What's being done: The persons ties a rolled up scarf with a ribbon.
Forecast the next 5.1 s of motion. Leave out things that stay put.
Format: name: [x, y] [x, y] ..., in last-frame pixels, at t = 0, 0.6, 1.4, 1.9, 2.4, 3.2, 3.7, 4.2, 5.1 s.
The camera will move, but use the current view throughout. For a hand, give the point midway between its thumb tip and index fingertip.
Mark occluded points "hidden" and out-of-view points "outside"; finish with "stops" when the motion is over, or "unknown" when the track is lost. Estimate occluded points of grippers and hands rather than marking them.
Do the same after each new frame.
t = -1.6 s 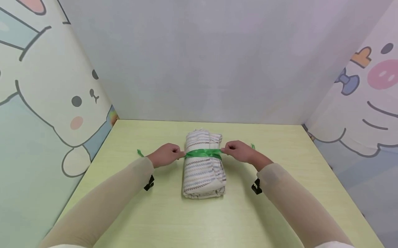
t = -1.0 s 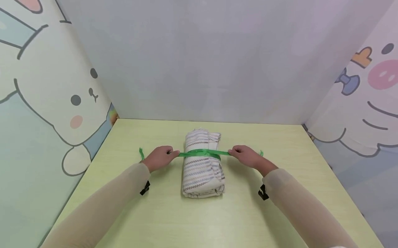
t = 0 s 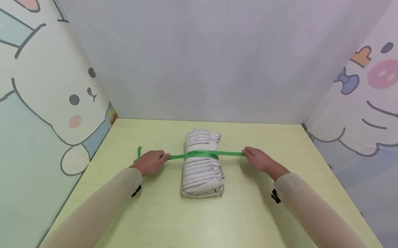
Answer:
left hand: [165, 161] [156, 163] [147, 161] [151, 165] [155, 163] [177, 170] [175, 170] [174, 163] [173, 151]
right hand: [245, 156] [251, 159] [260, 160] [252, 166] [243, 162] [221, 170] [218, 164] [223, 159] [227, 150]

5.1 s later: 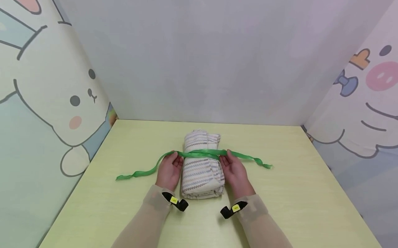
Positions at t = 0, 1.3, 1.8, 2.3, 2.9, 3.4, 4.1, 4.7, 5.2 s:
left hand: [174, 152] [168, 148] [166, 147] [172, 142] [187, 139] [195, 141] [200, 135] [199, 138] [196, 147]
right hand: [228, 151] [234, 148] [237, 146] [226, 143] [219, 139] [210, 142] [199, 145] [202, 147] [200, 139]

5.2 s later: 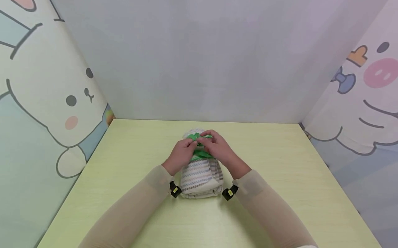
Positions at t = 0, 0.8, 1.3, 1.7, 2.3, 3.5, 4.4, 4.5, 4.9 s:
right hand: [199, 138] [198, 145] [208, 144] [210, 135] [206, 145] [202, 146] [202, 153] stops

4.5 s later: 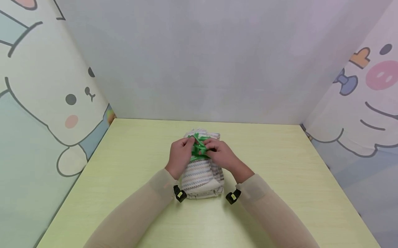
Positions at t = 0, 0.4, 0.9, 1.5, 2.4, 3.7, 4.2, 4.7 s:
left hand: [196, 142] [198, 140] [200, 142] [196, 144] [192, 145] [158, 138] [149, 140] [146, 149]
right hand: [202, 153] [202, 154] [202, 150] [209, 145] [226, 149] [256, 147] [264, 145] [265, 150]

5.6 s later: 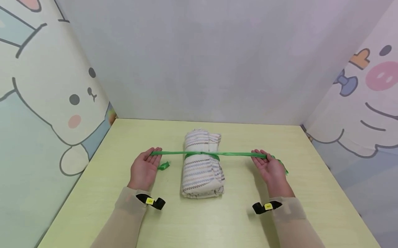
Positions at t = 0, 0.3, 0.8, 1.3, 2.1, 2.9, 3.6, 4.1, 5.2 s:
left hand: [147, 150] [147, 152] [143, 155] [161, 145] [193, 154] [195, 156] [187, 156] [178, 154] [144, 152]
right hand: [268, 151] [267, 151] [271, 154] [252, 148] [215, 156] [216, 156] [223, 156] [234, 155] [259, 154]

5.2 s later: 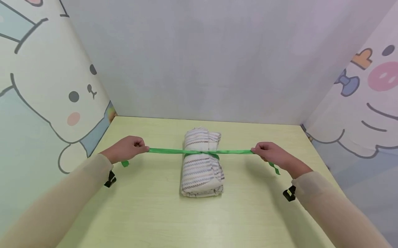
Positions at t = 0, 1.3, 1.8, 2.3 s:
left hand: [142, 152] [130, 159] [135, 165] [141, 157]
right hand: [259, 154] [275, 161] [268, 168] [262, 161]

